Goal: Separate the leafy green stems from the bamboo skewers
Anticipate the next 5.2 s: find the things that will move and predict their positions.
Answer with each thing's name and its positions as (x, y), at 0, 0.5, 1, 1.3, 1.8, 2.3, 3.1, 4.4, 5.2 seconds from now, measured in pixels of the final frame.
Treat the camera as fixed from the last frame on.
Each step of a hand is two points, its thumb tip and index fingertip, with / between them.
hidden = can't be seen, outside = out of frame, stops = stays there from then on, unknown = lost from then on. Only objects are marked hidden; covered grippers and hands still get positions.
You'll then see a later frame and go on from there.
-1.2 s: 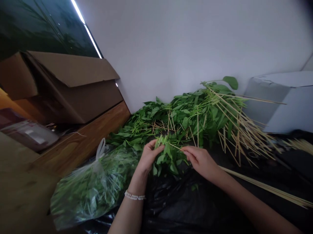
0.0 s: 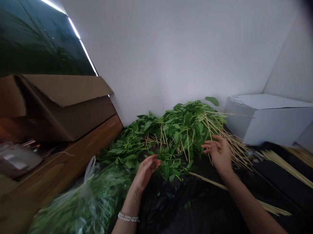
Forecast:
bamboo skewer: hidden hidden hidden (199, 176) (188, 169) (181, 186) stops
left hand: (153, 159)/(157, 156) (156, 161)/(160, 157) (160, 163)/(161, 159) (164, 177)/(168, 171) (152, 160)/(151, 154) (148, 158)/(149, 156) (147, 151)/(148, 149) (157, 157)/(160, 155) (156, 159)/(158, 158)
right hand: (211, 141)/(212, 137) (211, 143)/(209, 137) (207, 176)/(206, 175) (204, 174)/(203, 179) (188, 170)/(188, 174) (184, 186)/(183, 189) stops

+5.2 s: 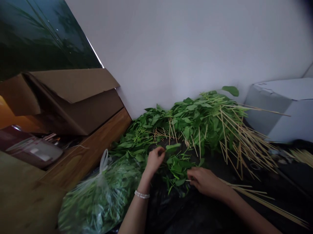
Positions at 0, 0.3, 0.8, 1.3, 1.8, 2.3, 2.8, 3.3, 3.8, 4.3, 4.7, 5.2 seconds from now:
bamboo skewer: (191, 181) (190, 180) (195, 175) (192, 171) (194, 167) (193, 167) (188, 162) (185, 163) (185, 164) (184, 165) (182, 168) (193, 154)
leafy green stem: (172, 149) (166, 153) (164, 151) (164, 169) (174, 172) (166, 161) (173, 171) (172, 170) (172, 171) (172, 172) (179, 174) (186, 163)
left hand: (165, 154)/(167, 152) (158, 149)/(157, 148) (153, 149)/(153, 147) (164, 154)/(164, 154) (178, 182)/(180, 175) (162, 156)/(163, 154) (170, 158)/(170, 157) (171, 159)/(170, 157) (172, 161)/(170, 158) (173, 162)/(171, 160) (180, 170)/(178, 166) (178, 171)/(180, 162)
right hand: (194, 182)/(193, 183) (193, 181)/(194, 184) (197, 173)/(196, 178) (195, 170)/(197, 176) (197, 167)/(199, 174) (196, 167)/(197, 173) (194, 165)/(188, 162) (193, 168)/(185, 162) (194, 168)/(185, 162) (193, 169)/(184, 164) (190, 172)/(183, 166) (198, 160)/(194, 154)

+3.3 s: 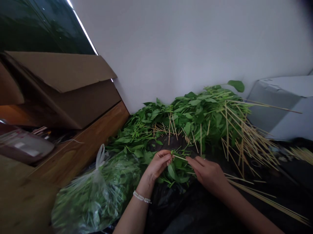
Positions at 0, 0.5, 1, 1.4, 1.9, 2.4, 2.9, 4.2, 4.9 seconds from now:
bamboo skewer: (186, 160) (186, 160) (185, 161) (183, 164) (194, 150) (199, 148) (197, 149) (196, 151) (187, 156)
leafy green stem: (172, 167) (172, 168) (172, 169) (179, 171) (187, 160) (192, 156) (191, 156) (190, 158) hidden
leafy green stem: hidden hidden hidden hidden (175, 163) (165, 147) (164, 147) (170, 150) (171, 162)
left hand: (171, 156)/(170, 153) (172, 157)/(171, 154) (173, 159)/(172, 156) (181, 166)/(179, 163) (178, 167)/(180, 158) (160, 145)/(161, 143) (165, 149)/(163, 142) (170, 157)/(174, 154) (170, 152)/(170, 150)
right hand: (195, 165)/(186, 159) (195, 165)/(186, 159) (195, 166)/(185, 160) (191, 169)/(184, 163) (200, 156)/(195, 150) (203, 153)/(200, 147) (202, 154)/(198, 148) (200, 156)/(195, 150) (196, 162)/(188, 156)

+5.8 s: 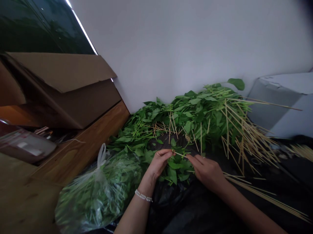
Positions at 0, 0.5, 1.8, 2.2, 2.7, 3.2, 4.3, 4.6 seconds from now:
leafy green stem: (173, 162) (173, 164) (179, 164) (179, 164) (179, 165) hidden hidden hidden
leafy green stem: hidden hidden hidden (133, 145) (141, 147) (171, 163) (173, 164) (173, 165)
left hand: (173, 153)/(174, 151) (174, 155)/(174, 152) (143, 142)/(145, 140) (132, 146)/(128, 147) (138, 140)/(138, 138) (172, 150)/(172, 146) (174, 153)/(174, 150) (175, 154)/(175, 152)

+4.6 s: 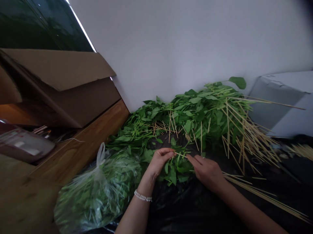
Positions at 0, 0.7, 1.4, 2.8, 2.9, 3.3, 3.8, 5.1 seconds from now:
bamboo skewer: (186, 157) (185, 157) (185, 158) (195, 148) (195, 147) (197, 147) (198, 146) (188, 153)
leafy green stem: hidden hidden hidden (172, 174) (172, 173) (168, 148) (171, 149) (172, 160)
left hand: (175, 153)/(175, 151) (176, 155)/(175, 153) (178, 156)/(178, 153) (169, 180)/(171, 178) (169, 179)/(170, 179) (163, 146)/(162, 146) (168, 145)/(166, 145) (173, 148)/(173, 146)
right hand: (196, 163)/(187, 156) (196, 164)/(186, 157) (195, 163)/(186, 157) (200, 154)/(195, 147) (201, 153)/(196, 147) (201, 152)/(197, 146) (203, 151)/(199, 145) (199, 160)/(189, 153)

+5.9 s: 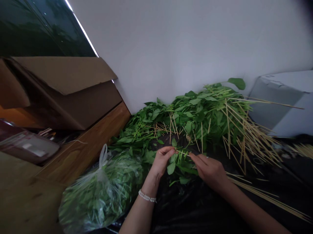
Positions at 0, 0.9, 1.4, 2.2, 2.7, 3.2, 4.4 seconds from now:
bamboo skewer: (188, 155) (188, 156) (193, 151) (205, 142) (203, 143) (192, 151) (188, 156)
leafy green stem: (173, 162) (176, 163) (177, 157) (187, 146) (185, 147) hidden hidden
left hand: (175, 151)/(175, 149) (181, 154)/(179, 152) (170, 146)/(173, 147) (173, 154)/(172, 153) (169, 149)/(168, 147) (173, 152)/(172, 145) (176, 152)/(175, 148)
right hand: (198, 161)/(189, 154) (196, 162)/(189, 156) (202, 157)/(195, 150) (209, 148)/(206, 141) (207, 150)/(203, 142) (201, 158)/(193, 151) (198, 161)/(190, 155)

